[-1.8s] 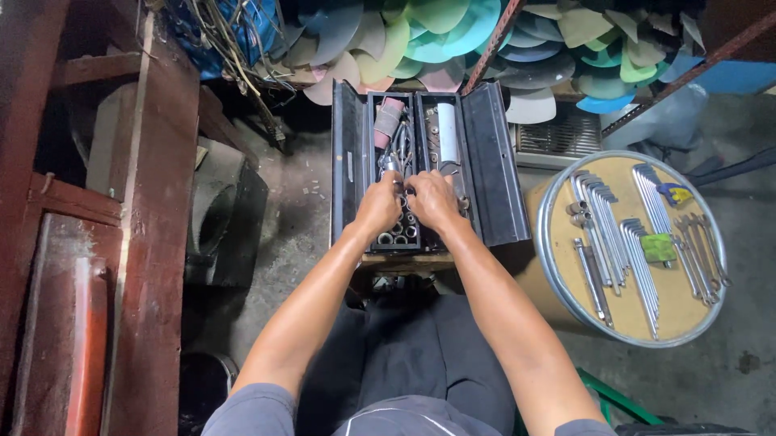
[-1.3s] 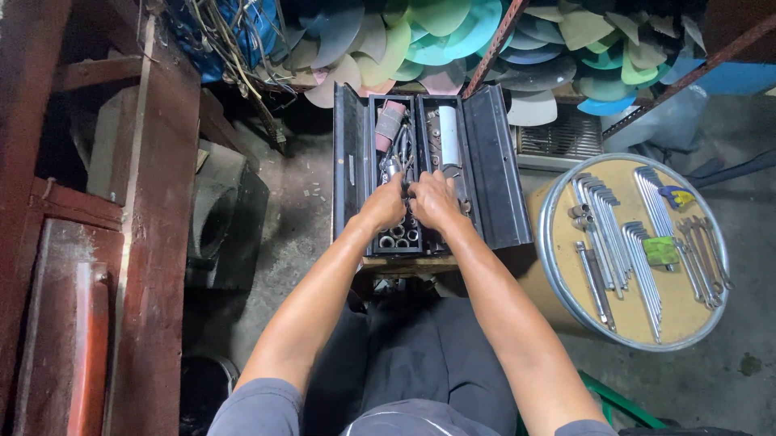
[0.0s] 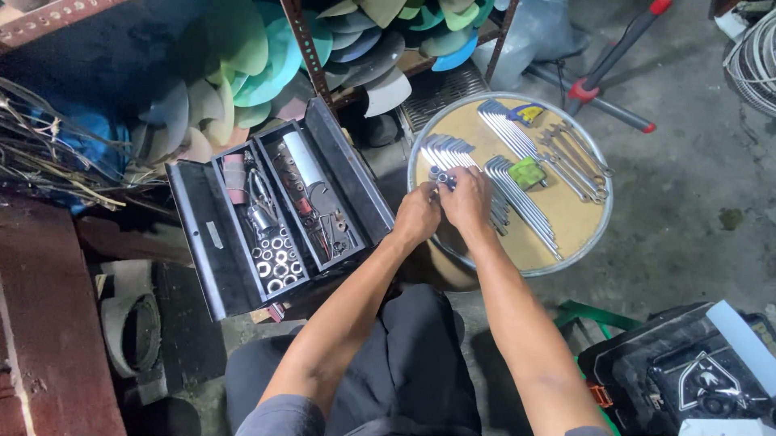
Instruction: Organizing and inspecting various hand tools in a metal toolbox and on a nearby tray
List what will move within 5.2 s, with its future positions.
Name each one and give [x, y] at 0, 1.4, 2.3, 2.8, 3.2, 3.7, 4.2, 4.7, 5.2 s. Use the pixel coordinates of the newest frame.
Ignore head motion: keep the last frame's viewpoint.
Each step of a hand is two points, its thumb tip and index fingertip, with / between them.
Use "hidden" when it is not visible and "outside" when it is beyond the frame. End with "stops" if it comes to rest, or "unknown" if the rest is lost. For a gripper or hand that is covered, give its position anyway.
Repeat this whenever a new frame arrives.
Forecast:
small steel socket: [450, 182] [295, 224] hidden hidden hidden hidden hidden hidden hidden
small steel socket: [434, 190] [282, 234] hidden hidden hidden hidden hidden hidden hidden
small steel socket: [435, 172] [435, 172] [435, 172] [435, 172] [433, 169] [430, 164] [348, 182] [266, 238] [262, 245]
small steel socket: hidden [430, 180] [430, 180] [430, 180] [427, 176] [424, 171] [341, 190] [263, 243] [248, 247]
left hand: [433, 203]/[436, 189] [278, 241]/[287, 225] [281, 244]/[275, 236] [305, 218]/[303, 204] [411, 190]/[415, 170] [421, 178]/[428, 165] [341, 204]/[346, 184] [262, 251]/[267, 236] [257, 258]/[253, 239]
right hand: [441, 188]/[448, 176] [294, 234]/[285, 222] [298, 239]/[297, 236] [330, 215]/[326, 202] [423, 176]/[424, 158] [430, 171]/[428, 154] [353, 188]/[347, 176] [278, 242]/[270, 235] [278, 252]/[277, 246]

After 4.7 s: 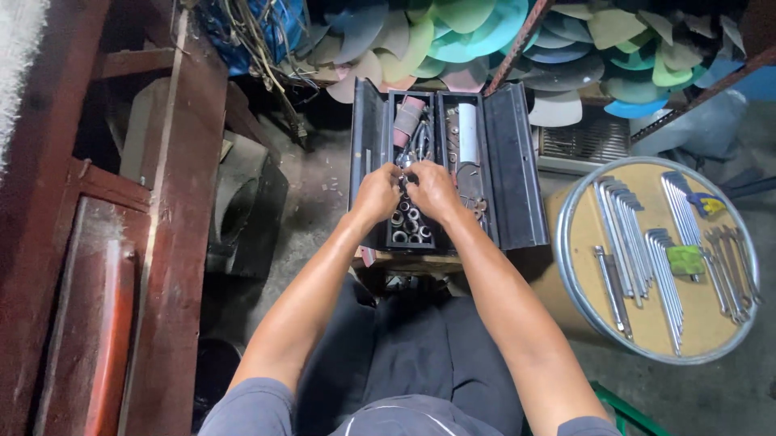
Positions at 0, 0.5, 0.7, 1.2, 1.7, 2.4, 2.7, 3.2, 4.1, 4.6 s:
chrome socket extension bar: [610, 288] [610, 288] [610, 288] [610, 288] [610, 288] [597, 253] [596, 254] [595, 229] hidden hidden
small steel socket: [411, 178] [397, 181] [395, 182] hidden hidden hidden hidden hidden hidden hidden
left hand: [393, 186]/[401, 175] [390, 191]/[392, 172] [391, 192]/[391, 170] [389, 188]/[391, 170] [455, 189]/[463, 177] [574, 244]/[581, 229] [574, 241]/[572, 234] [586, 210]/[585, 204] [447, 164]/[449, 168] [449, 174]/[447, 172]
right hand: [411, 186]/[406, 176] [399, 194]/[398, 188] [397, 191]/[398, 189] [400, 184]/[395, 186] [464, 192]/[463, 182] [595, 273]/[594, 265] [602, 277]/[595, 266] [582, 246]/[588, 241] [454, 192]/[450, 191] [458, 199]/[451, 195]

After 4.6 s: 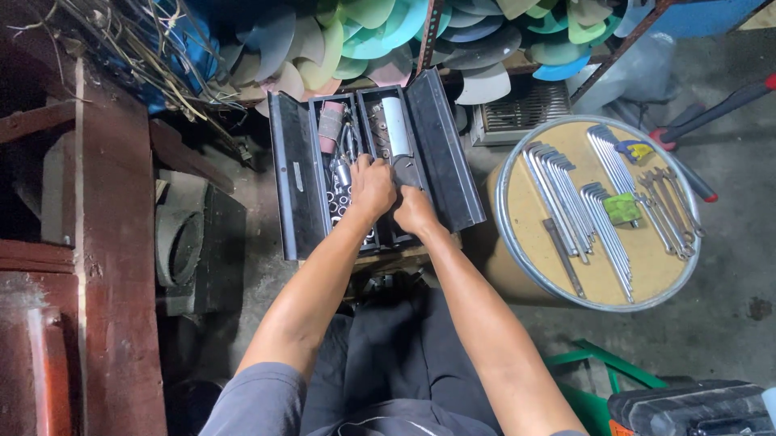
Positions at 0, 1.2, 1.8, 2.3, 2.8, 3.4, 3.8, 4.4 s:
dark steel extension bar: [564, 258] [564, 258] [567, 238] [503, 206] [404, 198] [397, 202] hidden hidden
left hand: [391, 181]/[389, 179] [496, 202]/[501, 193] [535, 227]/[538, 216] [488, 173]/[486, 170] [400, 171]/[395, 166] [394, 181]/[390, 169] stops
right hand: [402, 206]/[396, 203] [506, 221]/[511, 209] [561, 262]/[565, 258] [492, 225]/[499, 218] [407, 204]/[409, 202] [408, 213]/[404, 211] stops

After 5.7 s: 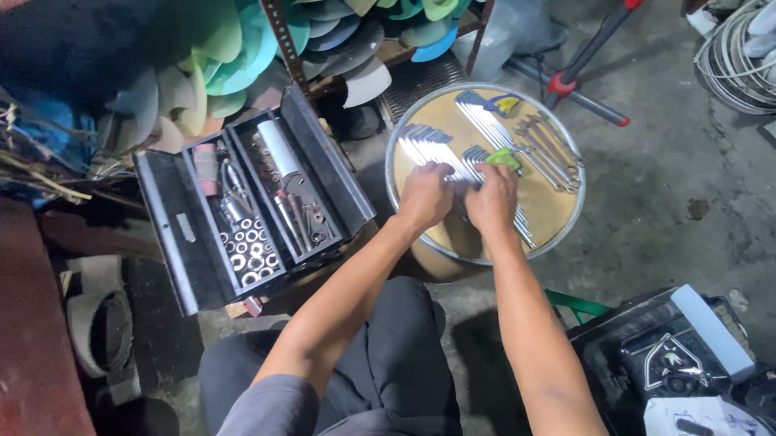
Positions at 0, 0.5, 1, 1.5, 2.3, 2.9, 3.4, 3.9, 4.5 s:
green hex key holder: [502, 160] [504, 164] [505, 165] [428, 185] [380, 213] [465, 216] [451, 219] [449, 218] [427, 216]
left hand: [448, 185]/[451, 174] [477, 188]/[481, 176] [480, 188]/[479, 172] [428, 198]/[418, 179] [383, 229]/[377, 205] [463, 230]/[459, 208] [450, 233]/[446, 212] [451, 233]/[447, 212] [429, 229]/[424, 208]
right hand: [468, 188]/[475, 169] [500, 182]/[514, 160] [500, 181]/[518, 161] [423, 202]/[444, 182] [396, 230]/[402, 216] [503, 222]/[503, 213] [506, 216]/[509, 216] [505, 209]/[510, 204] [495, 212]/[504, 201]

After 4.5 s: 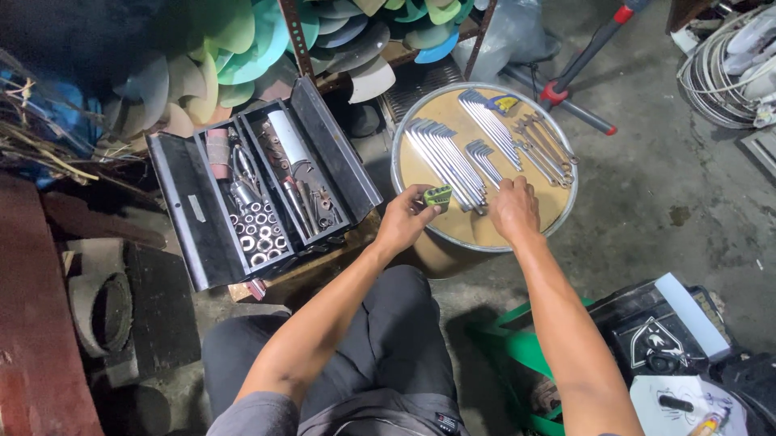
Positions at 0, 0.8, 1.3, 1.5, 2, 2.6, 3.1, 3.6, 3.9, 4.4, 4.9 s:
green hex key holder: [436, 197] [320, 238] [276, 276] [279, 279] [278, 282] [274, 283] [283, 283] [261, 264] [259, 267] [286, 278] [357, 245]
largest long hex key: [497, 188] [332, 188] [222, 233] [221, 235] [214, 243] [208, 245] [192, 293] [169, 311] [176, 320] [211, 388] [315, 312]
left hand: [438, 210]/[434, 191] [321, 253]/[314, 230] [276, 295]/[264, 270] [280, 297]/[269, 273] [283, 297]/[274, 272] [279, 295]/[272, 272] [284, 294]/[277, 270] [266, 278]/[256, 255] [267, 279]/[258, 253] [297, 289]/[292, 275] [321, 266]/[318, 254]
right hand: [497, 201]/[505, 191] [355, 207]/[356, 190] [263, 239]/[265, 223] [264, 242]/[265, 227] [262, 267]/[262, 253] [260, 276]/[268, 263] [261, 218]/[263, 201] [252, 263]/[247, 255] [259, 278]/[252, 268] [247, 282]/[251, 279] [279, 255]/[281, 245]

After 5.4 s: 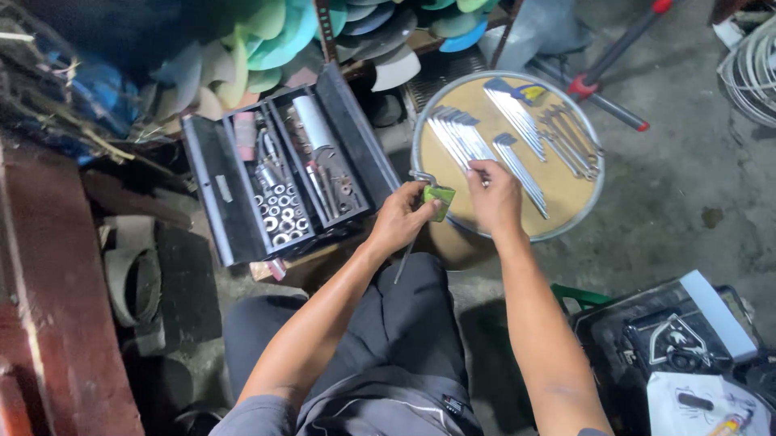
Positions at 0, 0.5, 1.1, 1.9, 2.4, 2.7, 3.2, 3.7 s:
green hex key holder: [438, 201] [497, 192] [466, 197] [352, 213] [297, 249] [295, 258] [300, 259] [290, 260]
largest long hex key: [413, 234] [473, 228] [447, 232] [343, 250] [272, 246] [268, 253] [275, 252] [266, 248]
second long hex key: [520, 179] [520, 179] [512, 181] [428, 148] [285, 196] [251, 215] [259, 218] [263, 237]
left hand: [439, 206]/[434, 192] [498, 189]/[495, 181] [469, 193]/[463, 185] [352, 221]/[347, 205] [295, 265]/[287, 247] [292, 273]/[284, 253] stops
right hand: [472, 175]/[472, 166] [516, 184]/[523, 183] [514, 189]/[516, 188] [447, 172]/[449, 165] [305, 196]/[297, 185] [276, 215]/[266, 206] [283, 220]/[273, 212] [292, 255]/[281, 249]

